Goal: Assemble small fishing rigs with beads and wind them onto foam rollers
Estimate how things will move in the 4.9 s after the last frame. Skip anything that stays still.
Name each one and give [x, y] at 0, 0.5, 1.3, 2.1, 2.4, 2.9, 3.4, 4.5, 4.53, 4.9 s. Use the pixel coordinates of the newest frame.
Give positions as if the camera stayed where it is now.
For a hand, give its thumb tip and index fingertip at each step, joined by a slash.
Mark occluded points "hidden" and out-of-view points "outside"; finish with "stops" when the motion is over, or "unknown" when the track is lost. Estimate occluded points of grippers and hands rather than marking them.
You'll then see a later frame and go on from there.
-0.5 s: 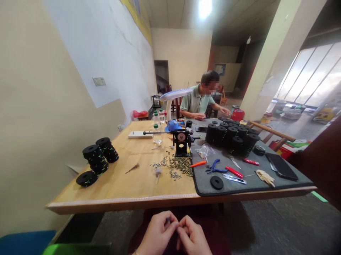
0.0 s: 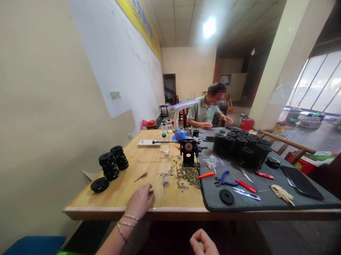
wire bundle with wide pale gray bead head: [165, 183] [166, 182] [184, 236] [182, 235] [179, 230] [179, 230] [179, 231] [176, 238] [176, 238] [170, 241]
left hand: [152, 194]/[153, 190] [166, 184]/[165, 177] [189, 246]/[188, 240] [191, 242]/[188, 244] [188, 235]/[183, 240] [187, 235]/[182, 240] [188, 237]/[183, 242] [192, 243]/[187, 248] [192, 242]/[187, 247] [186, 250]/outside

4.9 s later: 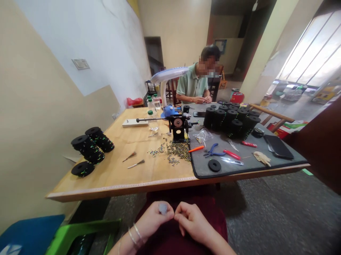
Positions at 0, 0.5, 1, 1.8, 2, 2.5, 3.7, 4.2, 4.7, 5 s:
wire bundle with wide pale gray bead head: [163, 208] [154, 210] [158, 197] [159, 184] [157, 177] [151, 168] stops
left hand: [177, 212]/[170, 217] [167, 214]/[164, 219] [175, 199]/[169, 203] [173, 189]/[168, 191] [164, 179]/[162, 181] [167, 182]/[167, 181] unknown
right hand: [175, 214]/[177, 220] [183, 207]/[182, 214] [175, 209]/[172, 211] [174, 195]/[173, 199] [178, 195]/[181, 200] [183, 189]/[183, 194] [219, 170]/[216, 171] [219, 151]/[216, 151] [235, 161]/[232, 161] [234, 162]/[231, 162]

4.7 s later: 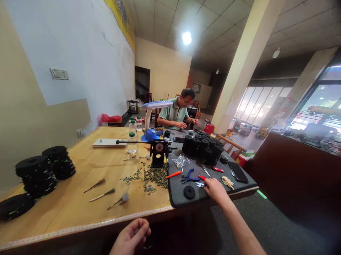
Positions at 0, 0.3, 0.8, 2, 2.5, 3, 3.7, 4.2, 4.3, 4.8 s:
silver thread snips: [201, 185] [204, 183] [168, 232] [184, 212] [212, 192] [203, 183] stops
left hand: [151, 223]/[149, 229] [154, 224]/[150, 231] [155, 231]/[152, 240] [155, 236]/[153, 244] [161, 237]/[156, 247] [160, 233]/[156, 243] [133, 219]/[134, 223] [78, 233]/[81, 233] [75, 240]/[78, 240] [83, 248]/[88, 243]
right hand: [207, 185]/[204, 185] [206, 185]/[204, 186] [167, 239]/[167, 239] [184, 216]/[185, 218] [210, 193]/[213, 196] [203, 183]/[203, 180] [136, 224]/[137, 230] [118, 223]/[116, 229] [114, 222]/[113, 227] [99, 219]/[98, 223]

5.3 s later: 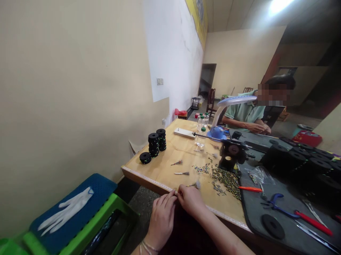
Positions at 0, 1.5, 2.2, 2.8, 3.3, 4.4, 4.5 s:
left hand: [172, 206]/[178, 198] [174, 209]/[178, 193] [169, 210]/[177, 191] [168, 208]/[176, 191] [168, 206]/[175, 191] [214, 214]/[211, 223] [217, 216]/[214, 224]
right hand: [178, 192]/[179, 194] [192, 198]/[189, 200] [191, 198]/[188, 199] [195, 199]/[193, 201] [203, 203]/[200, 204] [219, 217]/[213, 218] [226, 217]/[216, 222]

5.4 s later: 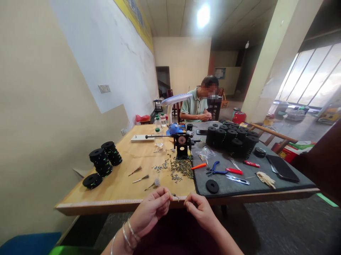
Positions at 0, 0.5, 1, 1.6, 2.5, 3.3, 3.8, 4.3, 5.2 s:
right hand: [187, 202]/[186, 209] [191, 200]/[188, 205] [182, 198]/[181, 201] [188, 199]/[187, 205] [182, 199]/[181, 204] [185, 200]/[183, 204] [181, 197]/[180, 199] [182, 202]/[181, 206] [183, 201]/[182, 206]

